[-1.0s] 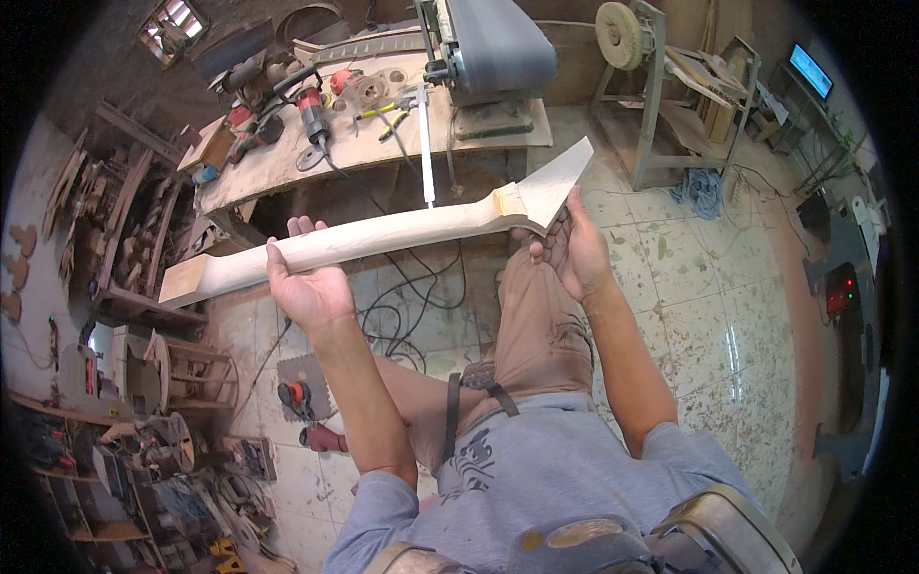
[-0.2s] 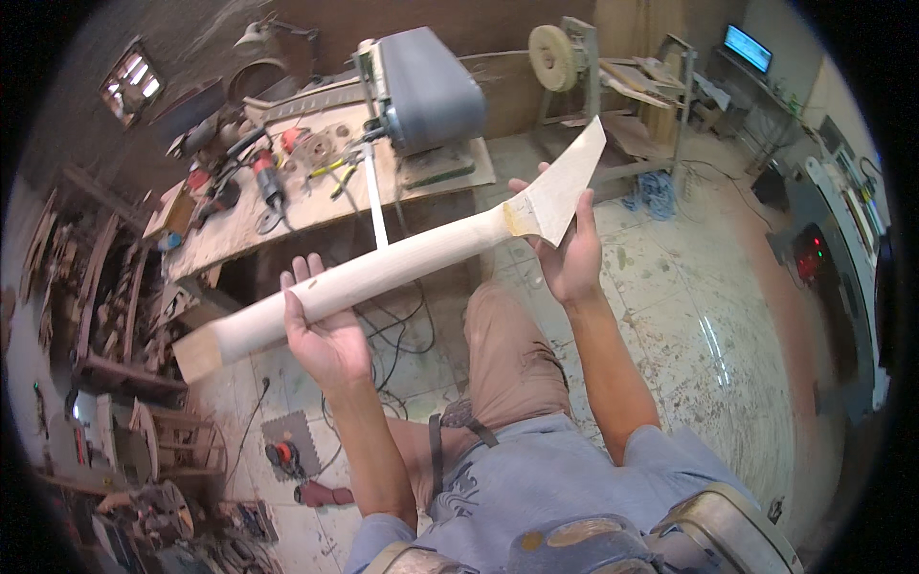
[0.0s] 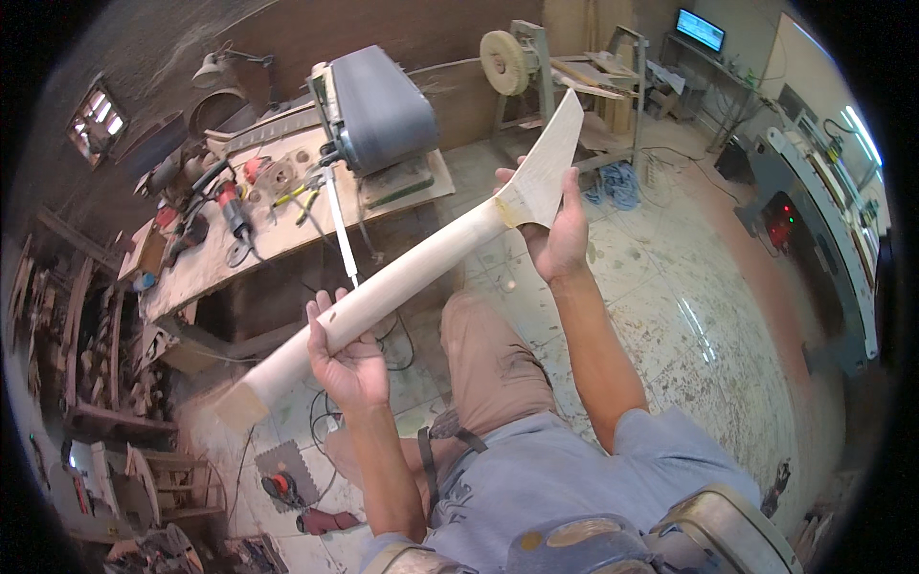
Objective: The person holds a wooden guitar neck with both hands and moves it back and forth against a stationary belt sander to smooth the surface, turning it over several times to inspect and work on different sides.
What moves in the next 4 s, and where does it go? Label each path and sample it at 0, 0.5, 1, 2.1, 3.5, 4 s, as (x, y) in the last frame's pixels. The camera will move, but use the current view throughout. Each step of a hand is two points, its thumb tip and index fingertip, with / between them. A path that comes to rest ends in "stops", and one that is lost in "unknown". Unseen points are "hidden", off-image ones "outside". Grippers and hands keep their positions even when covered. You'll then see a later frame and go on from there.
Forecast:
pale wooden guitar neck: (416, 267) (425, 273) (418, 282) (389, 287) (385, 261) (498, 149)
left hand: (310, 324)/(311, 299) (328, 346)/(322, 316) (315, 347)/(311, 335) (298, 318)/(309, 305) (286, 293)/(302, 280) (454, 312)/(490, 296)
right hand: (579, 170)/(526, 160) (593, 166)/(538, 158) (602, 182)/(534, 174) (563, 173)/(507, 188) (587, 146)/(530, 146) (457, 186)/(475, 128)

